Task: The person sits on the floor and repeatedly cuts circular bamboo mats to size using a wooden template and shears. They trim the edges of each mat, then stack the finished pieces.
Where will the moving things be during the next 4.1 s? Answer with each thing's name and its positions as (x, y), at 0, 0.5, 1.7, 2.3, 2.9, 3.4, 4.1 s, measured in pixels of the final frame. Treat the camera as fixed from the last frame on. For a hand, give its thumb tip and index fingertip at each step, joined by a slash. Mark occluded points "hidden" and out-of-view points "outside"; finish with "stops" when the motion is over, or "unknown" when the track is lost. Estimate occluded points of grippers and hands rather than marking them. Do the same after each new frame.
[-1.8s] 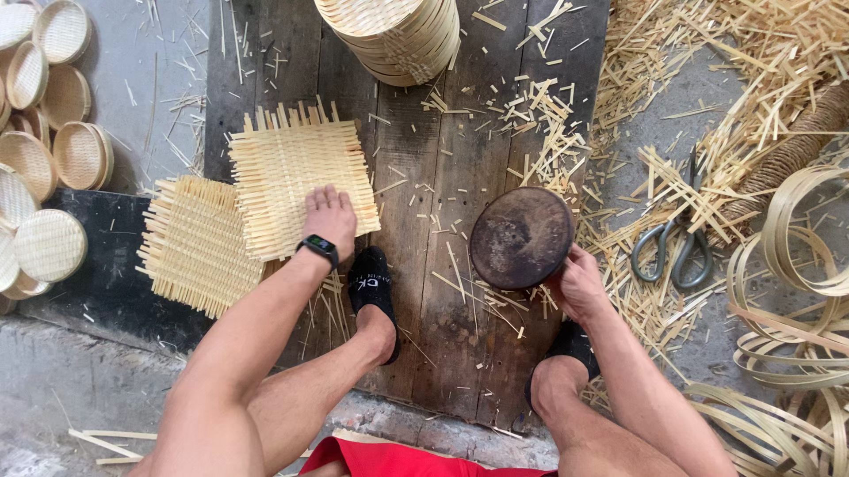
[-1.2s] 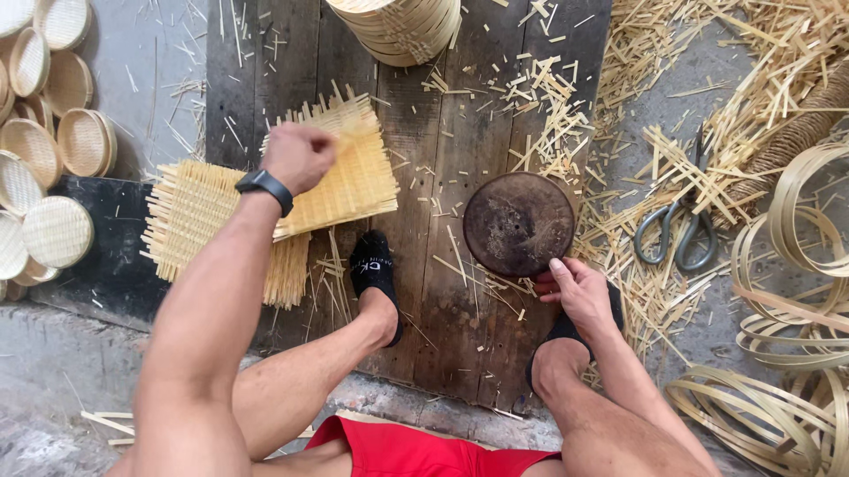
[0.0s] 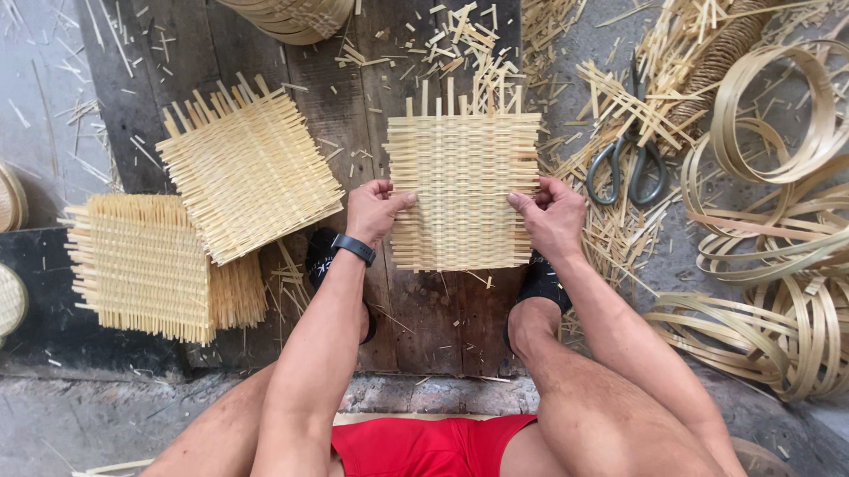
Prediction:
thin bamboo hoop: hidden hidden (777, 111) (802, 126) (533, 177) (491, 217) (469, 190)
left hand: (415, 195)/(403, 183) (453, 259)/(487, 198) (454, 256)/(483, 198) (457, 256)/(488, 194) (416, 124)/(445, 145) (396, 148)/(398, 183) (417, 189)/(411, 176)
right hand: (512, 197)/(523, 182) (513, 197)/(523, 186) (742, 153)/(747, 150) (819, 119)/(825, 118) (648, 79)/(614, 124) (582, 145)/(564, 181) (525, 184)/(533, 175)

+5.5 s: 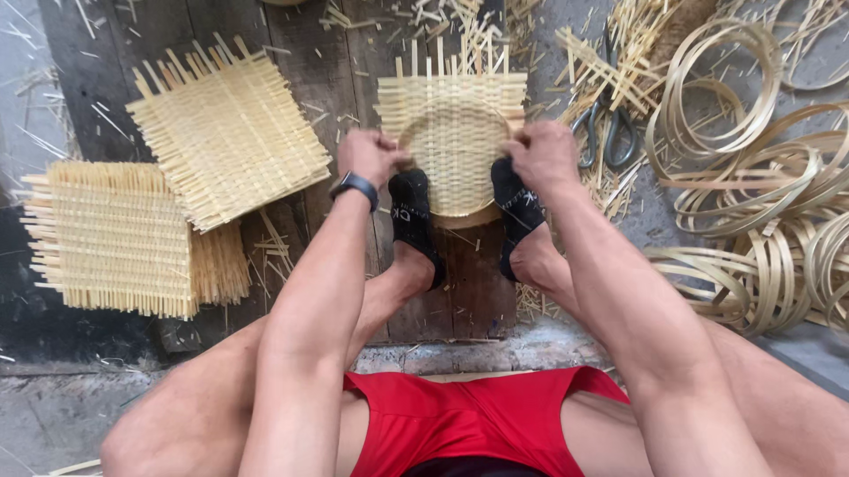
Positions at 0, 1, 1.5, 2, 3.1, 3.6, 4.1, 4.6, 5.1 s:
round dark wooden template: hidden hidden hidden (462, 160) (463, 143) (469, 154) (470, 165) (470, 158) (468, 157)
woven bamboo mat: (452, 148) (459, 154) (490, 115) (463, 148) (467, 134) (472, 145) (472, 157) (474, 150) (472, 148)
thin bamboo hoop: (454, 159) (460, 164) (486, 114) (462, 160) (463, 144) (467, 155) (469, 165) (468, 158) (467, 157)
large metal shears: (606, 106) (606, 106) (606, 106) (599, 113) (548, 169) (538, 137) (534, 130) (540, 133) (534, 129)
left hand: (407, 154)/(392, 149) (453, 98)/(447, 116) (478, 137)/(464, 117) (472, 184)/(449, 138) (497, 170)/(463, 111) (492, 189)/(485, 121) (469, 210)/(507, 146) (489, 194)/(490, 128) (489, 178)/(459, 121)
right hand: (502, 145)/(510, 131) (472, 101)/(473, 113) (676, 123)/(683, 134) (583, 159)/(612, 138) (549, 183)/(573, 180) (548, 144)/(575, 131) (557, 137)/(574, 132) (564, 154)/(584, 138) (560, 141)/(581, 135)

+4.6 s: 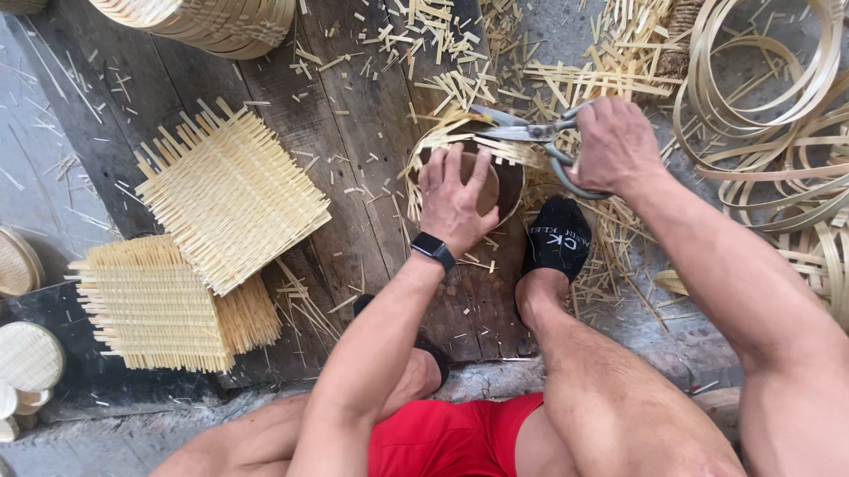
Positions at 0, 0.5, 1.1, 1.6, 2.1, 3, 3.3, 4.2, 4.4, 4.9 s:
large metal shears: (545, 134) (537, 132) (550, 125) (536, 122) (523, 129) (625, 111) (637, 189) (576, 96) stops
left hand: (496, 210)/(484, 145) (492, 196)/(448, 145) (491, 199)/(468, 141) (492, 195)/(457, 131) (475, 220)/(488, 152) (492, 198)/(468, 137) (494, 190)/(449, 133) (475, 124)/(461, 124) (472, 116)/(461, 121) (419, 188)/(416, 182)
right hand: (577, 150)/(598, 128) (570, 137)/(593, 127) (575, 132)/(602, 118) (552, 149)/(594, 118) (557, 144)/(583, 121) (619, 139)/(660, 136) (642, 216)/(667, 202) (509, 172)/(516, 167) (511, 167)/(522, 162) (513, 185)/(517, 182)

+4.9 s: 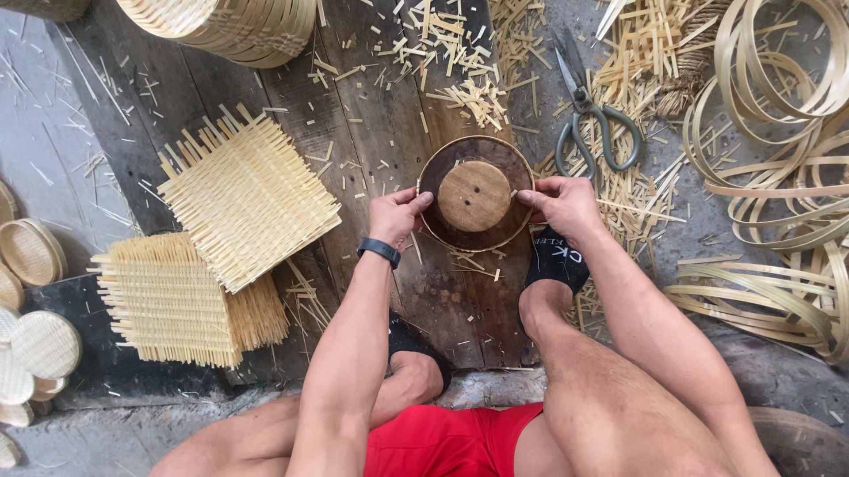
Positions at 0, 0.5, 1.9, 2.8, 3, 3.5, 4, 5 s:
round dark wooden template: (475, 193) (476, 180) (546, 219) (523, 233) (523, 234) (515, 235) (483, 185) (442, 190)
woven bamboo mat: hidden hidden (443, 170) outside outside outside outside outside
thin bamboo hoop: (475, 193) (477, 180) (443, 170) outside outside outside outside outside
tall stack of round bamboo trays: (223, 25) (223, 25) (223, 25) (223, 25) (223, 25) (223, 25) (223, 25) (224, 3)
left hand: (428, 195)/(426, 189) (451, 220)/(453, 217) (400, 222)/(393, 191) (208, 5)/outside (216, 15)/(224, 10) (215, 8)/outside (308, 235)/(296, 200) outside
right hand: (521, 196)/(525, 192) (525, 204)/(522, 204) (591, 233)/(551, 212) (563, 247)/(530, 221) (563, 248)/(529, 222) (552, 247)/(527, 210) (539, 170)/(517, 185) outside

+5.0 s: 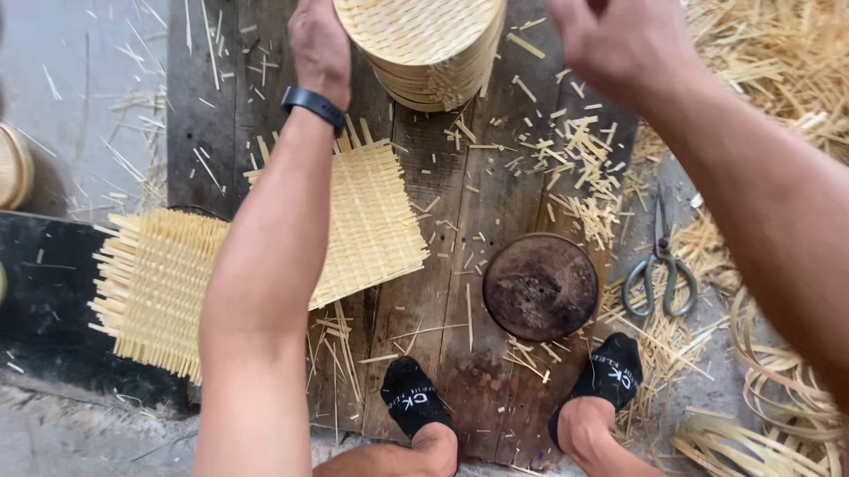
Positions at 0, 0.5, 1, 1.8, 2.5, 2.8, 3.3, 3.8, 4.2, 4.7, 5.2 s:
woven bamboo mat: (418, 16) (424, 19) (430, 21) outside stops
thin bamboo hoop: (418, 16) (424, 19) (430, 21) outside stops
tall stack of round bamboo trays: (424, 48) (428, 46) (432, 45) (439, 37) stops
woven bamboo mat with greenish stripes: (338, 223) (338, 223) (338, 223) (327, 203) (321, 194) (320, 192) (355, 165) (545, 287) (523, 273) (543, 287) (543, 287)
thin bamboo hoop: hidden hidden hidden hidden hidden hidden hidden hidden hidden (824, 274) outside

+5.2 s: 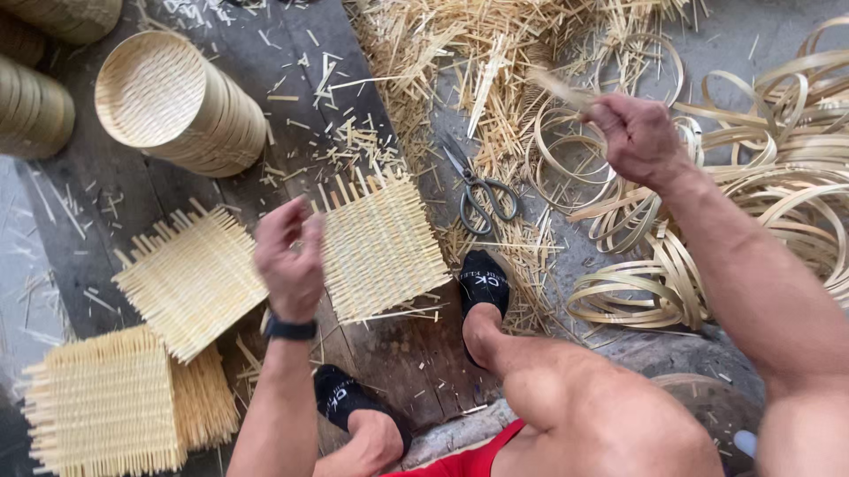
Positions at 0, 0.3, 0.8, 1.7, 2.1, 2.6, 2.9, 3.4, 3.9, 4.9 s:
thin bamboo hoop: (584, 113) (443, 203) (377, 242) (403, 302) (372, 241) (364, 242) (355, 232) (386, 245) stops
left hand: (316, 215)/(302, 202) (354, 176)/(382, 188) (296, 204)/(307, 230) (319, 207)/(349, 258) (274, 225)/(318, 222) (284, 218)/(296, 243) (277, 230)/(298, 240) (341, 259)/(335, 252) (342, 259)/(334, 254) (358, 213)/(351, 203)
right hand: (594, 111)/(587, 124) (452, 129)/(445, 154) (404, 169)/(434, 197) (365, 257)/(356, 250) (402, 159)/(392, 180) (408, 176)/(403, 208) (409, 181)/(401, 204) (423, 220)/(426, 212) (422, 221)/(425, 213) (394, 313)/(368, 244)

